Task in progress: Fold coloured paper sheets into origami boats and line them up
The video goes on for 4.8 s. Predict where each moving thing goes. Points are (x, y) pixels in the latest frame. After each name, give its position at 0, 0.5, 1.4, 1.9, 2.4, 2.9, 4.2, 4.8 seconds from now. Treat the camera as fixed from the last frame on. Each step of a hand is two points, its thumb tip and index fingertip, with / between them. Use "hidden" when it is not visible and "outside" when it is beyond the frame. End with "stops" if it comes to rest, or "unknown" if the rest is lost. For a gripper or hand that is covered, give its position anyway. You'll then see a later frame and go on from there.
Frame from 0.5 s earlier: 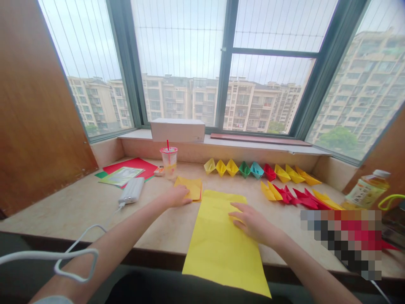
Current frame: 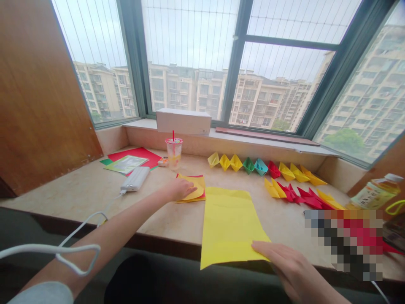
large yellow paper sheet: (230, 226) (228, 198) (225, 162) (230, 193) (229, 195) (226, 190) (228, 182) (226, 194)
left hand: (194, 189)/(189, 193) (204, 170)/(210, 175) (207, 169)/(207, 162) (200, 165)/(215, 171) (214, 176)/(217, 173) (214, 179)/(216, 172) (216, 178)/(216, 171) (221, 193)/(227, 188)

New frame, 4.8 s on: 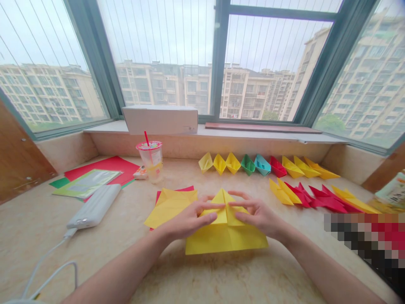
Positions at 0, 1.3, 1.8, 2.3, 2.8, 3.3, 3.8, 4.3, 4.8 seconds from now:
large yellow paper sheet: (226, 226) (218, 221) (221, 222) (218, 223) (226, 221) (224, 218) (229, 197) (217, 196) (216, 187)
left hand: (218, 219)/(226, 207) (212, 212)/(218, 200) unknown
right hand: (237, 213)/(228, 206) (236, 234)/(225, 216) (232, 222)/(230, 227) (230, 216)/(231, 215) (238, 221)/(232, 218) (237, 207)/(233, 195) (234, 199)/(229, 194) (228, 218)/(217, 207) (238, 202)/(237, 188)

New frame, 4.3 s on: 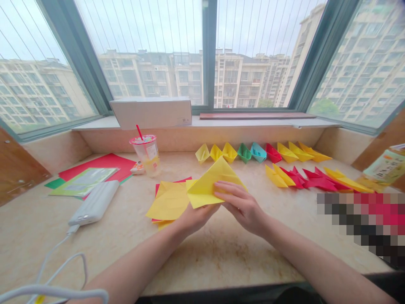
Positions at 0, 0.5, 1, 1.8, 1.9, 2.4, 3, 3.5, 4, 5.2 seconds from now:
large yellow paper sheet: (214, 184) (212, 176) (212, 176) (211, 176) (210, 176) (216, 165) (221, 165) (217, 166) (216, 168) (210, 168)
left hand: (222, 202)/(223, 186) (202, 177)/(208, 170) (207, 183)/(210, 172) (203, 183)/(202, 169) (204, 184)/(204, 168) (191, 173)/(179, 161) (199, 178)/(199, 173) (196, 173)/(192, 164) (196, 175)/(195, 172) (210, 184)/(215, 175)
right hand: (226, 203)/(214, 194) (234, 188)/(233, 175) (247, 175)/(256, 174) (245, 177)/(237, 177) (243, 178)/(237, 184) (245, 175)/(241, 171) (248, 175)/(249, 175) (246, 173)/(251, 173) (249, 174)/(249, 172) (222, 196)/(211, 187)

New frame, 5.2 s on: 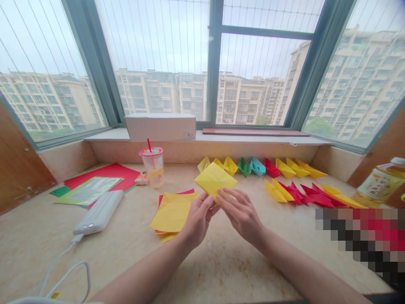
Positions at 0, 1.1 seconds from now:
large yellow paper sheet: (215, 180) (228, 208)
left hand: (215, 195)/(219, 187) (228, 222)/(227, 211)
right hand: (225, 208)/(215, 199) (243, 200)/(237, 203)

